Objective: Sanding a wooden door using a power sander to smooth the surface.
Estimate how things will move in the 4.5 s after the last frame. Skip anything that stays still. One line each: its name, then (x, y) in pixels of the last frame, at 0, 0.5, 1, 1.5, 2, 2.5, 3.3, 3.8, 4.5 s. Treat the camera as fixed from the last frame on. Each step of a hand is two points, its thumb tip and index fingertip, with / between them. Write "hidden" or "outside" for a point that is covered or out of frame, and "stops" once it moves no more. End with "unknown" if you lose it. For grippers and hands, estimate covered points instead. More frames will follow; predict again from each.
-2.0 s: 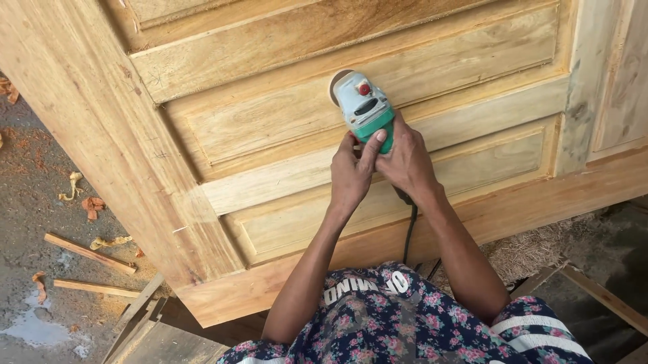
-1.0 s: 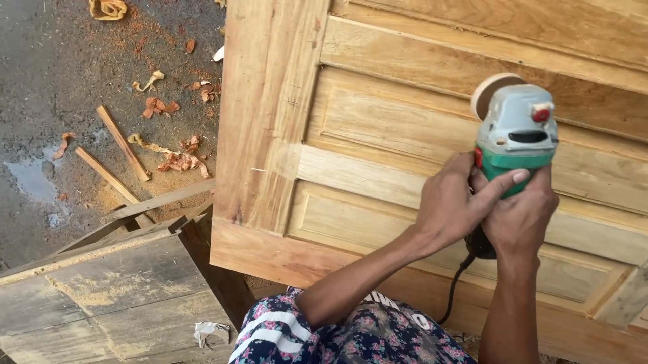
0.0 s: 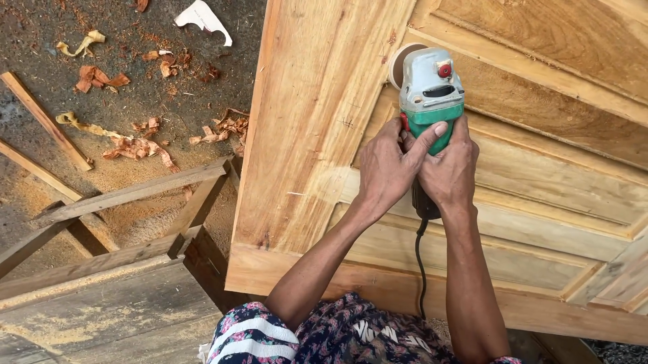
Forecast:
green and silver power sander: (431, 107) (506, 136) (474, 115) (417, 87) (426, 88) (458, 118) (580, 161) (638, 184) (646, 174)
left hand: (441, 128)/(415, 135) (524, 155)/(481, 159) (488, 137)/(447, 145) (430, 107)/(401, 121) (435, 112)/(406, 125) (473, 141)/(436, 149) (610, 188)/(551, 187) outside/(607, 202) outside/(606, 198)
right hand: (405, 129)/(439, 117) (471, 150)/(501, 148) (442, 127)/(473, 127) (393, 110)/(426, 101) (402, 111)/(432, 103) (431, 139)/(460, 129) (547, 174)/(570, 169) (597, 190)/(617, 190) (597, 178)/(614, 179)

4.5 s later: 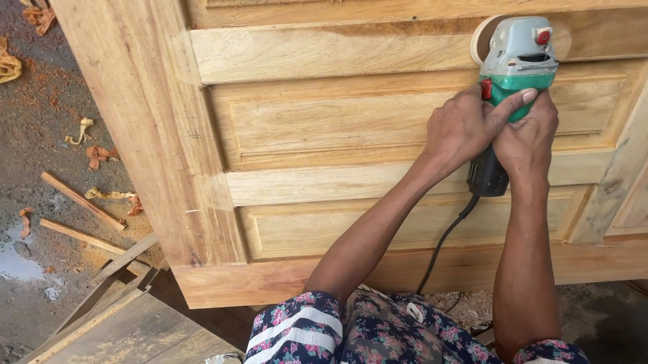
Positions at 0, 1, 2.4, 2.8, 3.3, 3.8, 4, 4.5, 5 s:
green and silver power sander: (516, 75) (349, 72) (635, 71) outside outside (561, 84) (515, 87) (580, 65) outside
left hand: (528, 96)/(485, 119) (357, 92)/(352, 108) outside/(599, 108) outside outside/(630, 115) (592, 106)/(533, 122) (543, 109)/(499, 123) (610, 85)/(550, 105) outside/(632, 94)
right hand: (483, 97)/(507, 91) (347, 110)/(364, 86) (607, 94)/(625, 87) outside (633, 97)/outside (538, 110)/(558, 101) (504, 115)/(522, 101) (558, 97)/(578, 79) (640, 79)/outside

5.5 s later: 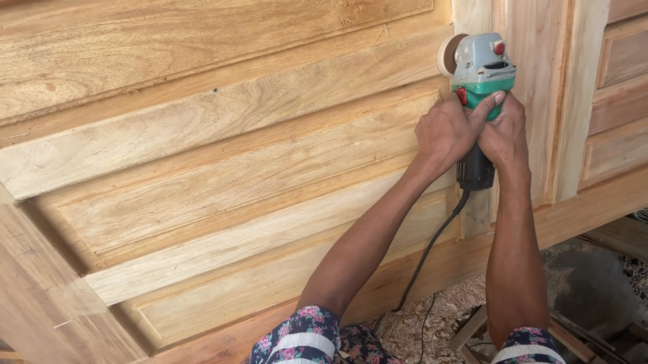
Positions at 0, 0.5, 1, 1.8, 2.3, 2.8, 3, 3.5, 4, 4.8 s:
green and silver power sander: (483, 80) (372, 116) (195, 166) outside outside (100, 109) (150, 95) (72, 113) outside outside
left hand: (497, 96)/(460, 120) (383, 143)/(365, 148) (177, 203)/(209, 195) outside/(14, 166) outside/(23, 167) (55, 141)/(121, 146) (100, 129)/(157, 135) (19, 151)/(99, 151) outside/(19, 165) outside
right hand: (466, 100)/(478, 107) (366, 137)/(384, 132) (208, 179)/(237, 169) (9, 163)/(36, 135) (19, 161)/(46, 132) (122, 135)/(149, 115) (168, 117)/(196, 105) (96, 131)/(121, 119) (21, 154)/(41, 132) outside/(3, 104)

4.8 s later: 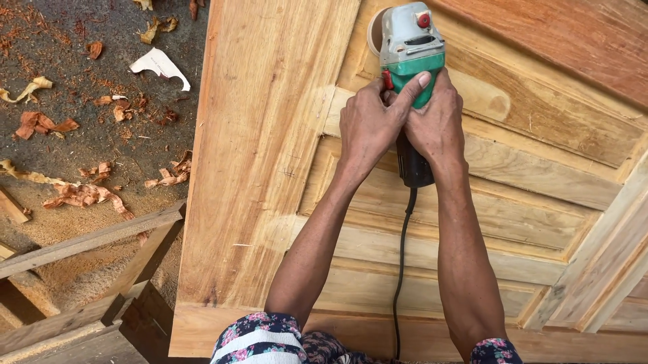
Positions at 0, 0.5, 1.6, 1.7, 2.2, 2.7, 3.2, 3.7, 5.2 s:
green and silver power sander: (412, 59) (489, 92) (620, 150) (630, 154) outside (643, 185) (587, 161) (516, 137) (597, 310)
left hand: (429, 78)/(403, 105) (516, 114)/(471, 126) outside/(595, 180) outside/(602, 186) outside/(630, 196) outside/(612, 205) (619, 187)/(562, 182) (539, 161)/(496, 163) (463, 295)/(478, 271)
right hand: (391, 86)/(419, 76) (473, 115)/(486, 109) (590, 165)/(599, 161) (594, 168)/(606, 163) (630, 179)/(637, 186) (612, 191)/(616, 196) (565, 171)/(572, 174) (503, 160)/(514, 149) (586, 322)/(576, 313)

